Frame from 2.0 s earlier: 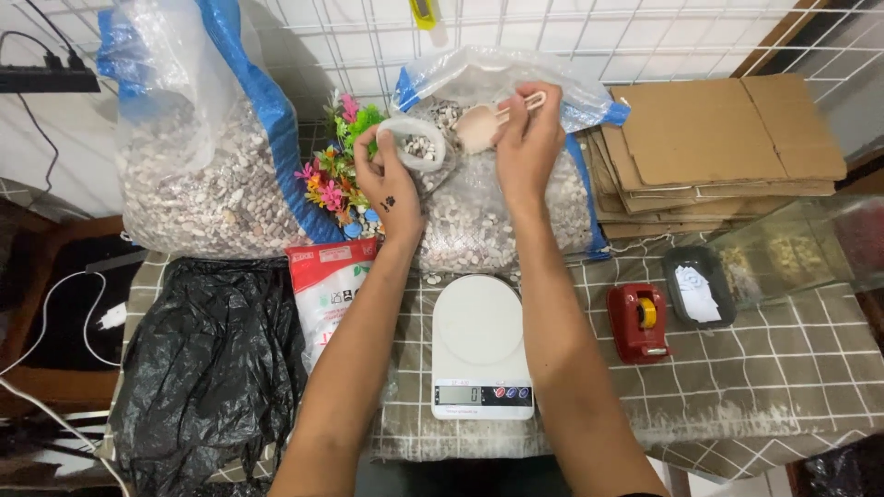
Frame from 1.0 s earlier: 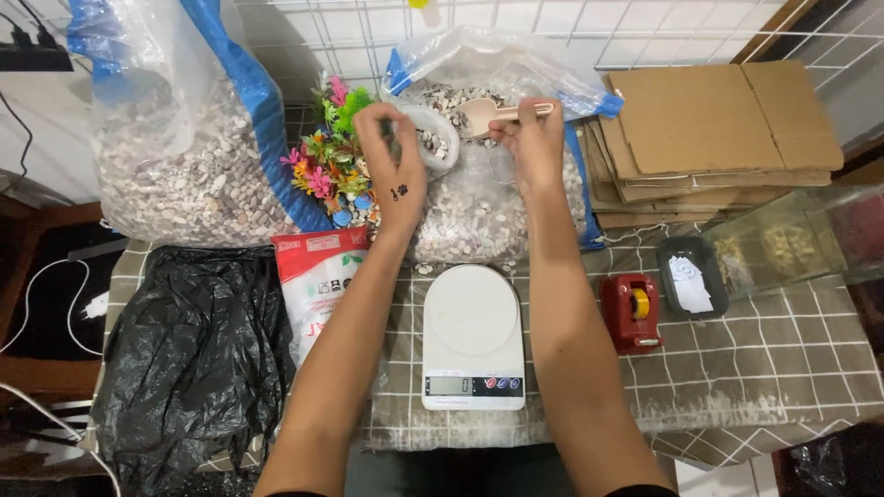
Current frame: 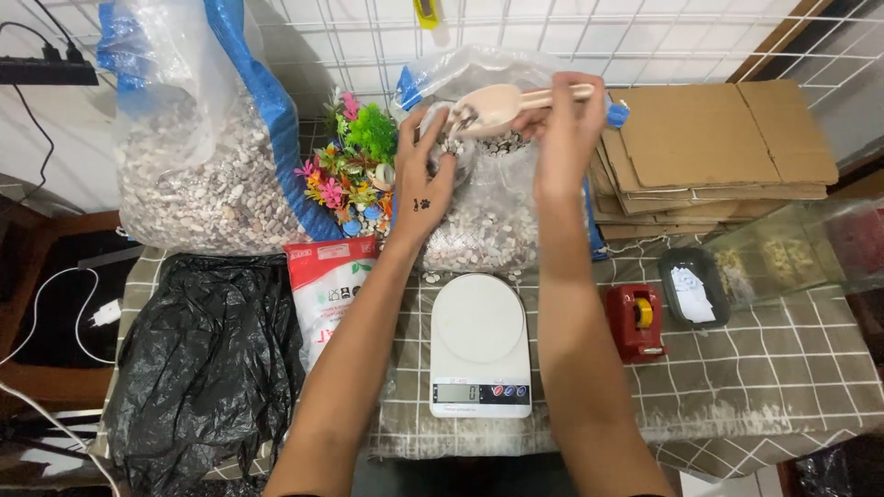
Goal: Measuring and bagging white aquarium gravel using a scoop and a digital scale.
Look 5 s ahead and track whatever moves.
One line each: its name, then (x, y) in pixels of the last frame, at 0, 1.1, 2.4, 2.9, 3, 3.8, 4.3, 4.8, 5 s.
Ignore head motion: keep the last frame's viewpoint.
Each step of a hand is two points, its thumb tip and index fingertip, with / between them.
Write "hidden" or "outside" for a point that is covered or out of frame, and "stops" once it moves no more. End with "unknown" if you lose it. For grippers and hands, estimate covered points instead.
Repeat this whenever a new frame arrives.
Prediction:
pale pink plastic scoop: (504, 106) (522, 146) (509, 124) (476, 124) (469, 124) (495, 143) (489, 131) (539, 125) (521, 119)
left hand: (447, 154)/(448, 108) (441, 163)/(446, 111) (445, 143)/(447, 117) (440, 145)/(436, 101) (438, 145)/(434, 101) (393, 139)/(405, 138) (399, 135)/(414, 137) (414, 137)/(428, 129) (420, 139)/(434, 123)
right hand: (555, 79)/(553, 81) (542, 135)/(551, 137) (533, 119)/(534, 126) (488, 127)/(500, 124) (483, 127)/(493, 126) (503, 141)/(511, 143) (508, 127)/(507, 134) (565, 114)/(570, 125) (549, 102)/(548, 123)

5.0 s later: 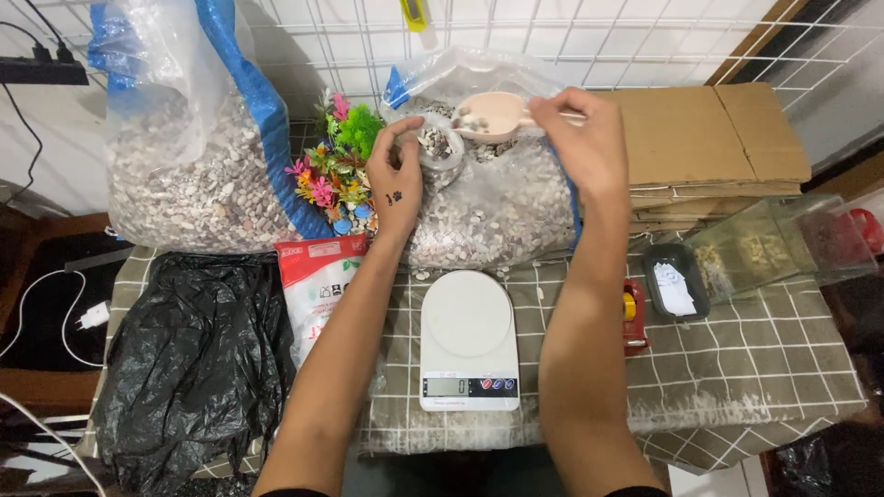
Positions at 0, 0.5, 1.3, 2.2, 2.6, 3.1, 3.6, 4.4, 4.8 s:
pale pink plastic scoop: (507, 116) (457, 116) (461, 128) (442, 142) (462, 218) (462, 260) (539, 271) (570, 272) (519, 317)
small clear plastic bag of gravel: (438, 149) (443, 145) (442, 146) (449, 204) (466, 293) (465, 330) (470, 342) stops
left hand: (409, 135)/(423, 120) (431, 142)/(430, 110) (430, 153)/(427, 113) (425, 185)/(393, 103) (443, 270)/(398, 200) (448, 295)/(414, 229) (408, 303)/(415, 283) (413, 327)/(429, 312) (460, 291)/(449, 278)
right hand: (533, 99)/(534, 120) (455, 116)/(471, 119) (483, 162)/(484, 145) (476, 176)/(475, 160) (503, 254)/(501, 247) (504, 294)/(501, 287) (576, 302)/(573, 289) (641, 288)/(615, 271) (560, 305)/(550, 300)

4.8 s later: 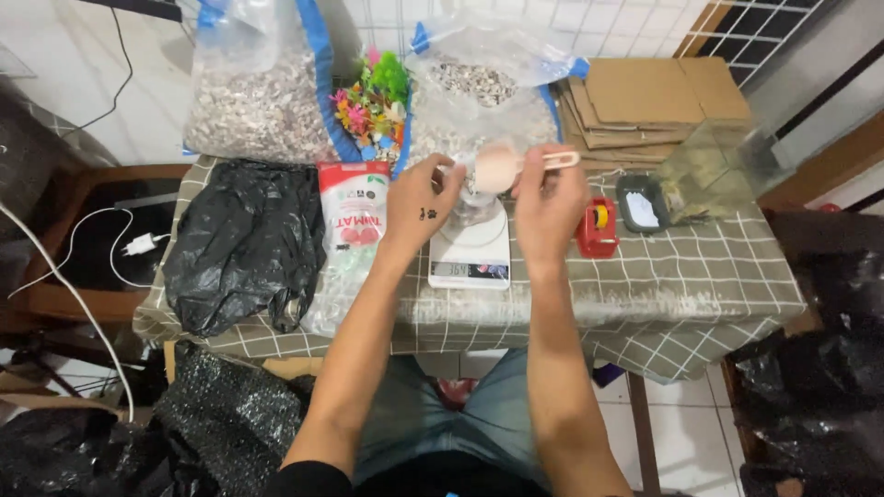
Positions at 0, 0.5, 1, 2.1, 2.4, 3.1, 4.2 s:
pale pink plastic scoop: (508, 167) (499, 171) (525, 171) (530, 157) (508, 165) (503, 172) (543, 109)
left hand: (465, 170)/(457, 169) (449, 178)/(461, 168) (439, 156)/(470, 132) (423, 150)/(447, 135) (431, 158)/(454, 152) (455, 178)/(475, 163) (427, 153)/(451, 148)
right hand: (538, 151)/(531, 154) (528, 159)/(521, 161) (557, 155)/(558, 156) (598, 118)/(570, 131) (542, 129)/(531, 142) (546, 148)/(531, 153) (603, 107)/(584, 103)

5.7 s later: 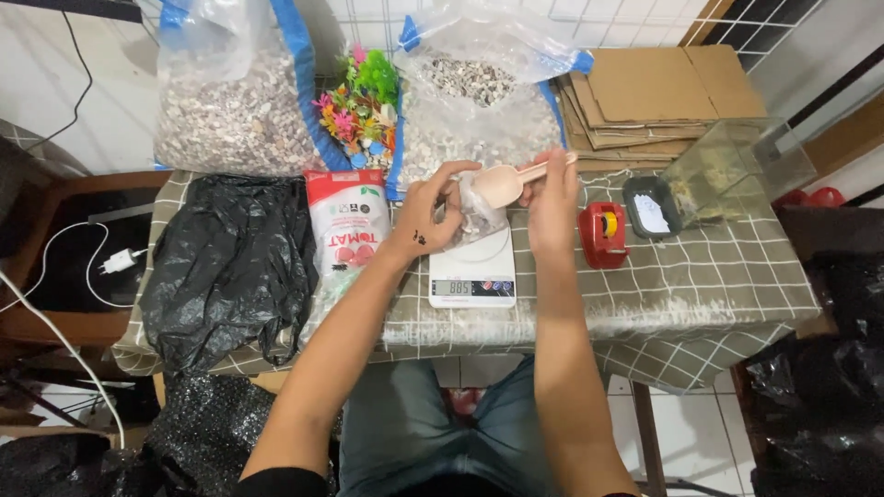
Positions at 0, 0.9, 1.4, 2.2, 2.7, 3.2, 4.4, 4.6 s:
pale pink plastic scoop: (510, 181) (511, 81) (542, 122) (501, 187) (520, 186) (524, 180) (510, 89) (543, 129)
left hand: (451, 207)/(478, 169) (417, 167)/(445, 162) (438, 177)/(463, 167) (449, 174)/(472, 176) (460, 204)/(480, 179) (472, 204)/(500, 182) (425, 164)/(444, 143) (427, 164)/(450, 150)
right hand: (563, 153)/(539, 162) (513, 85)/(511, 72) (618, 112)/(590, 103) (528, 155)/(513, 155) (566, 149)/(542, 160) (565, 147)/(547, 152) (535, 96)/(524, 84) (614, 116)/(590, 113)

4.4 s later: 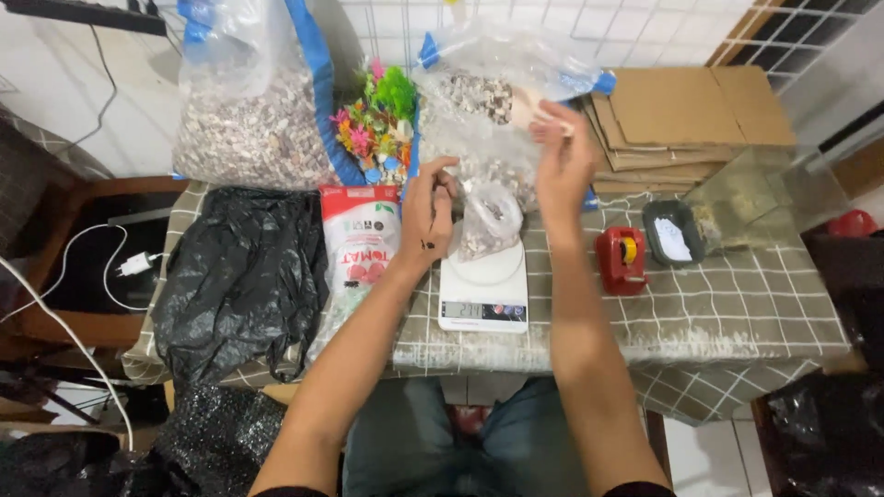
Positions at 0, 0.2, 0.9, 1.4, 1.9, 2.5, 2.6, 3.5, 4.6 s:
pale pink plastic scoop: (530, 110) (563, 151) (527, 206) (538, 199) (538, 203) (567, 196) (569, 190) (575, 172) (520, 192)
left hand: (440, 184)/(460, 163) (442, 184)/(466, 170) (464, 199)/(485, 186) (483, 210)/(497, 200) (473, 209)/(502, 202) (459, 202)/(478, 213) (454, 200)/(482, 207) (451, 180)/(467, 177) (469, 201)/(497, 191)
right hand: (556, 119)/(545, 105) (638, 141)/(613, 137) (556, 161)/(550, 174) (584, 169)/(572, 176) (583, 174)/(572, 184) (634, 183)/(613, 188) (639, 181)/(615, 187) (650, 146)/(626, 141) (551, 156)/(539, 167)

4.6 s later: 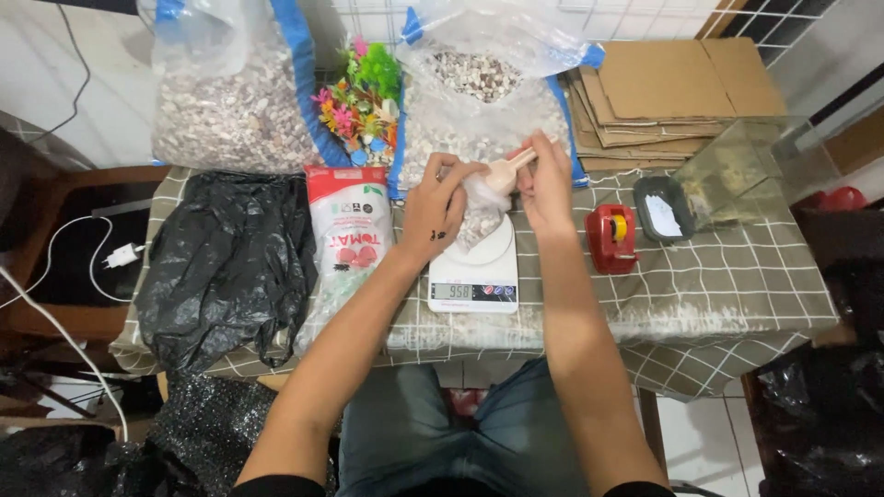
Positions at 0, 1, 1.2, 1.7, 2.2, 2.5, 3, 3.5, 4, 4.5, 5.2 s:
pale pink plastic scoop: (507, 170) (507, 65) (512, 86) (531, 186) (523, 184) (505, 180) (524, 181) (506, 167) (507, 176) (513, 178) (493, 54)
small clear plastic bag of gravel: (482, 214) (485, 205) (485, 205) (484, 218) (487, 220) (484, 217) (486, 219) (486, 214) (488, 215) (485, 214) (477, 196)
left hand: (454, 179)/(482, 168) (440, 168)/(455, 154) (443, 166)/(458, 155) (463, 182)/(477, 171) (456, 181)/(475, 174) (454, 180)/(469, 177) (461, 180)/(476, 178) (463, 177)/(478, 173) (463, 177)/(481, 169) (464, 180)/(478, 182) (449, 173)/(467, 160)
right hand: (537, 132)/(526, 144) (530, 67)/(520, 55) (549, 79)/(535, 70) (602, 165)/(576, 161) (577, 160)/(556, 157) (549, 139)/(529, 143) (582, 155)/(561, 147) (534, 119)/(523, 128) (546, 137)/(529, 141) (562, 145)/(542, 148) (510, 44)/(498, 42)

